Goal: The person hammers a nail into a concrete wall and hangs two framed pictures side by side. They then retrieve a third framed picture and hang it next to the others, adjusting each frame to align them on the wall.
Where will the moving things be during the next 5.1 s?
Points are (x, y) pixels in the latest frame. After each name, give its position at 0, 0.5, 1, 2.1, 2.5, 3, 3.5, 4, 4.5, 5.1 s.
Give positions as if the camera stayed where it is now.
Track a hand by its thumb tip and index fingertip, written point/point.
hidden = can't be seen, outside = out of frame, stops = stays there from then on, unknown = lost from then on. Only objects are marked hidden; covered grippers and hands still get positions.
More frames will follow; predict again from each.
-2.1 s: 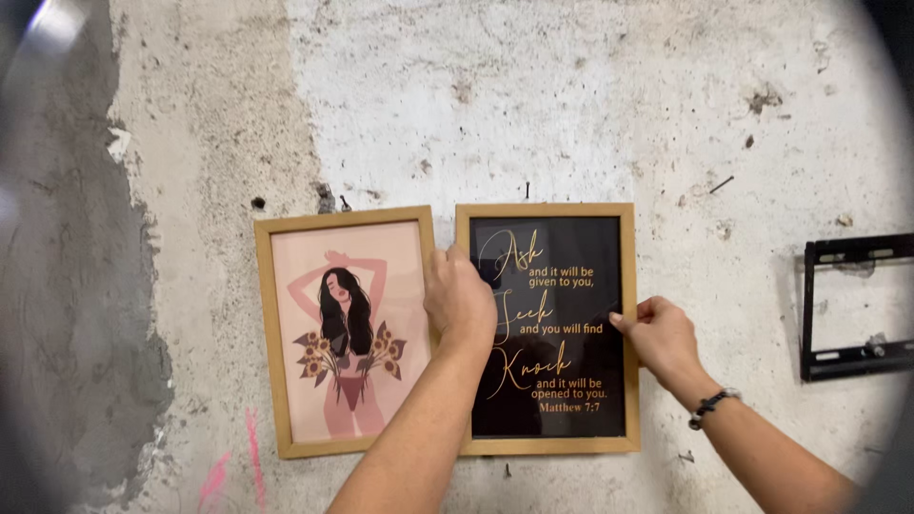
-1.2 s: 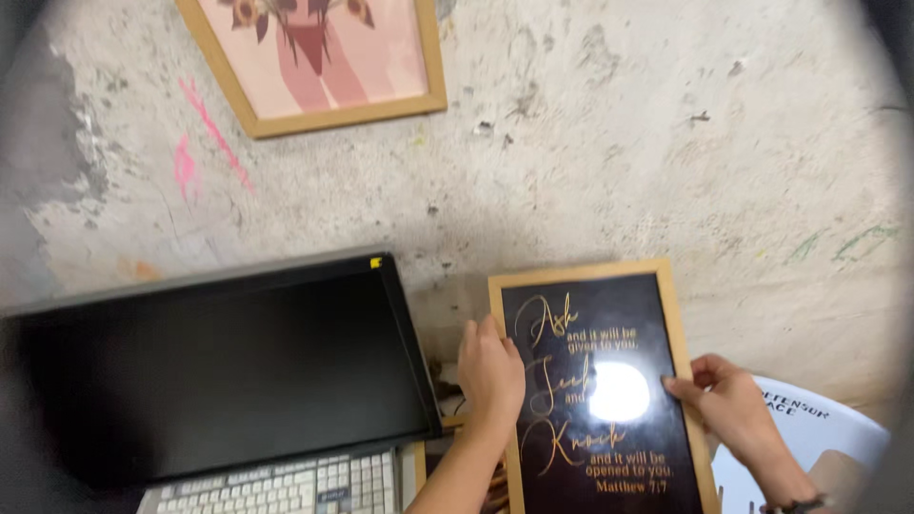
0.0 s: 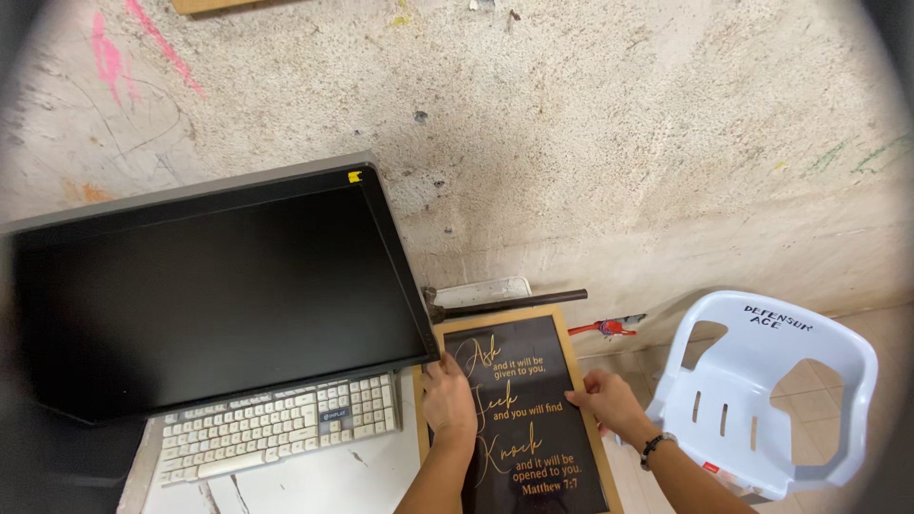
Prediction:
wood-framed black Bible quote picture: (517, 421) (517, 423) (500, 344) (500, 344) (500, 344) (500, 344) (500, 344) (500, 344) hidden hidden
claw hammer with black handle: (500, 306) (500, 306) (500, 306) (500, 306) (500, 306) (500, 306) (500, 306) (498, 284) (500, 283) (599, 156)
left hand: (450, 379)/(440, 355) (470, 398)/(451, 359) (554, 334)/(528, 276) outside (579, 69)/(580, 20) (499, 280)/(485, 254) (478, 308)/(460, 273) (474, 310)/(455, 278) (468, 281)/(449, 287) (564, 117)/(553, 113)
right hand: (569, 395)/(581, 398) (562, 402)/(574, 399) (551, 364)/(561, 316) outside (554, 143)/(553, 120) (516, 287)/(510, 284) (493, 302)/(493, 296) (488, 295)/(490, 285) (497, 289)/(507, 288) (573, 163)/(574, 124)

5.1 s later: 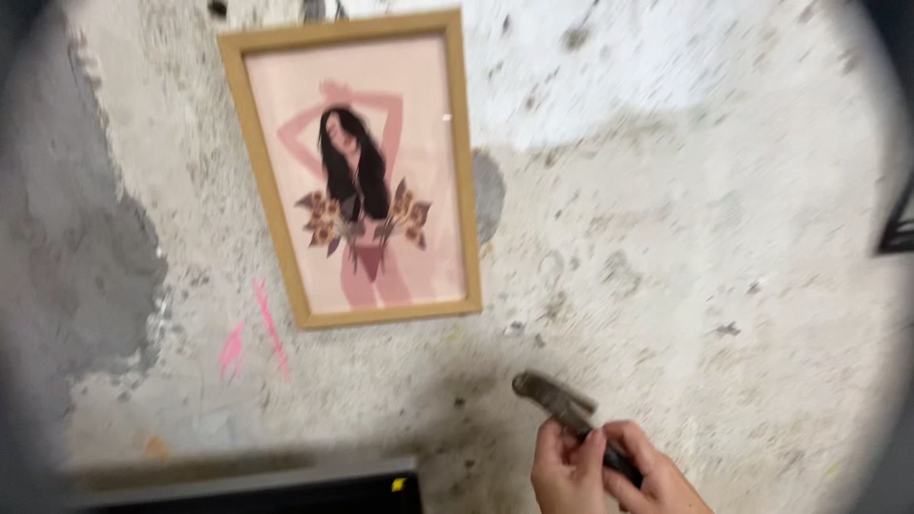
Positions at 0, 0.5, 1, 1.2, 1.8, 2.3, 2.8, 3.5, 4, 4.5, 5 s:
claw hammer with black handle: (628, 468) (749, 275) (838, 73) (794, 72) (761, 54) (797, 14) (750, 60) (742, 76) (746, 61) (786, 21) (751, 54)
left hand: (589, 429)/(579, 421) (794, 211)/(794, 187) outside outside outside outside outside outside outside stops
right hand: (604, 471)/(600, 430) (737, 258)/(770, 174) outside outside outside outside outside outside outside outside outside

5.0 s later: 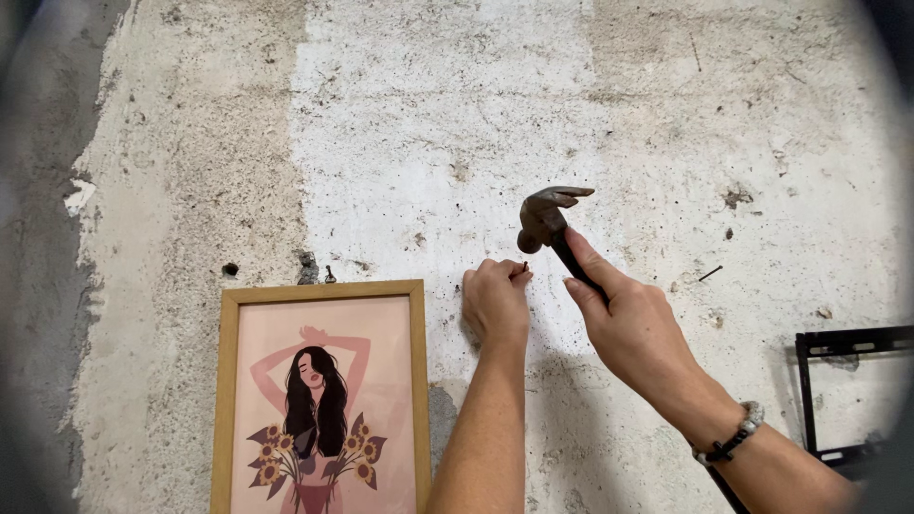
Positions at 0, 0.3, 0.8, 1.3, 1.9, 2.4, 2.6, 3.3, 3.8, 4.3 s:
claw hammer with black handle: (627, 340) (637, 318) (634, 342) (617, 348) (634, 320) (638, 326) (639, 309) (635, 325) (622, 352) (634, 312)
right hand: (568, 282)/(573, 237) (575, 260)/(581, 199) (569, 284)/(576, 239) (561, 295)/(565, 254) (571, 260)/(581, 204) (578, 265)/(589, 212) (589, 243)/(608, 178) (580, 259)/(598, 199) (563, 297)/(566, 254) (586, 247)/(605, 179)

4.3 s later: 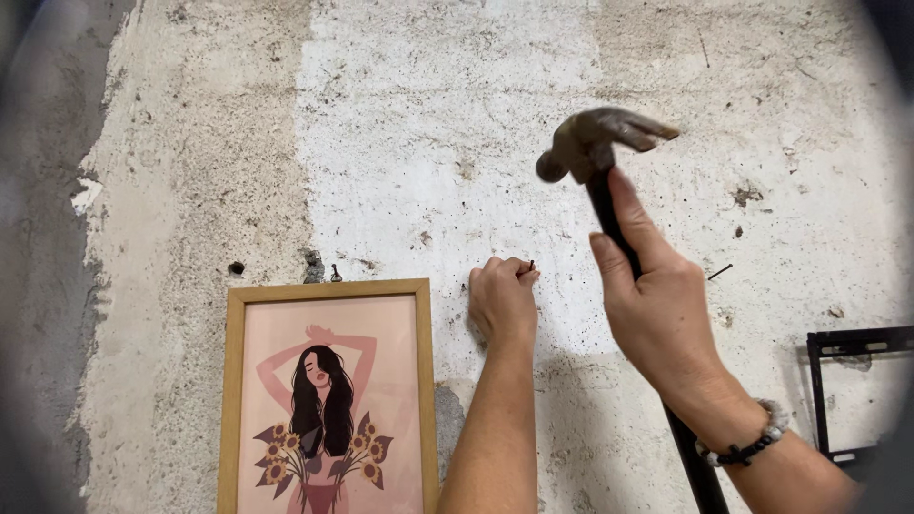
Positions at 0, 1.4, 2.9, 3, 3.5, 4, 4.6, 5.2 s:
claw hammer with black handle: (646, 310) (648, 338) (638, 349) (646, 341) (623, 349) (632, 326) (633, 351) (620, 342)
right hand: (596, 244)/(615, 175) (588, 276)/(601, 215) (575, 293)/(583, 247) (583, 287)/(593, 237) (565, 290)/(575, 243) (586, 263)/(607, 196) (571, 291)/(580, 248) (560, 291)/(559, 250)

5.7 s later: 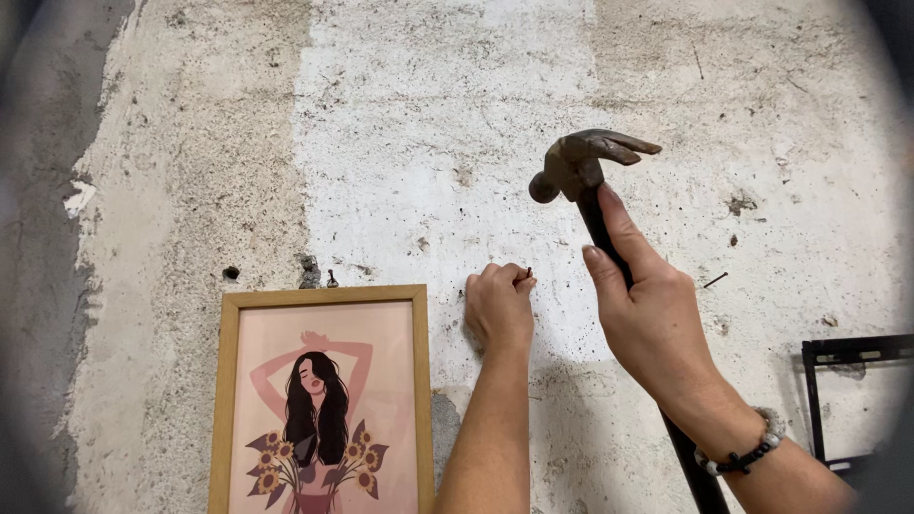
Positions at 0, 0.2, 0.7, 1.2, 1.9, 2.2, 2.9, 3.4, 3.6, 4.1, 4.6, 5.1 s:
claw hammer with black handle: (643, 317) (626, 342) (649, 328) (620, 359) (616, 346) (621, 355) (622, 367) (615, 338) (616, 359) (621, 336) (653, 333) (651, 347)
right hand: (590, 258)/(603, 198) (567, 287)/(572, 243) (597, 260)/(617, 199) (563, 301)/(571, 259) (564, 289)/(576, 242) (565, 293)/(577, 248) (568, 308)/(581, 265) (567, 277)/(578, 225) (562, 302)/(570, 259) (572, 278)/(583, 220) (575, 299)/(567, 243) (569, 299)/(565, 256)

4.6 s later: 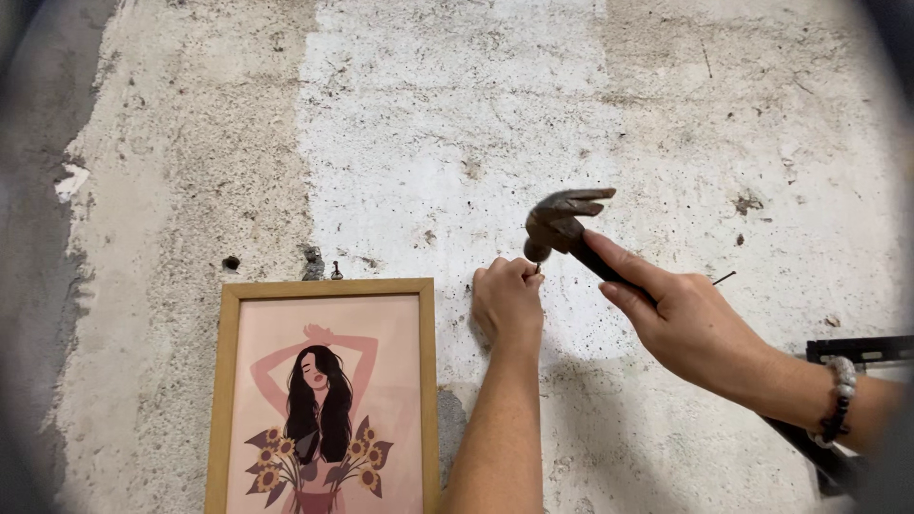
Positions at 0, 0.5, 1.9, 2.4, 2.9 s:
claw hammer with black handle: (678, 328) (676, 342) (623, 337) (628, 343) (621, 353)
right hand: (597, 293)/(588, 236) (590, 293)/(584, 249) (581, 284)/(602, 229) (586, 286)/(609, 232) (579, 297)/(601, 247)

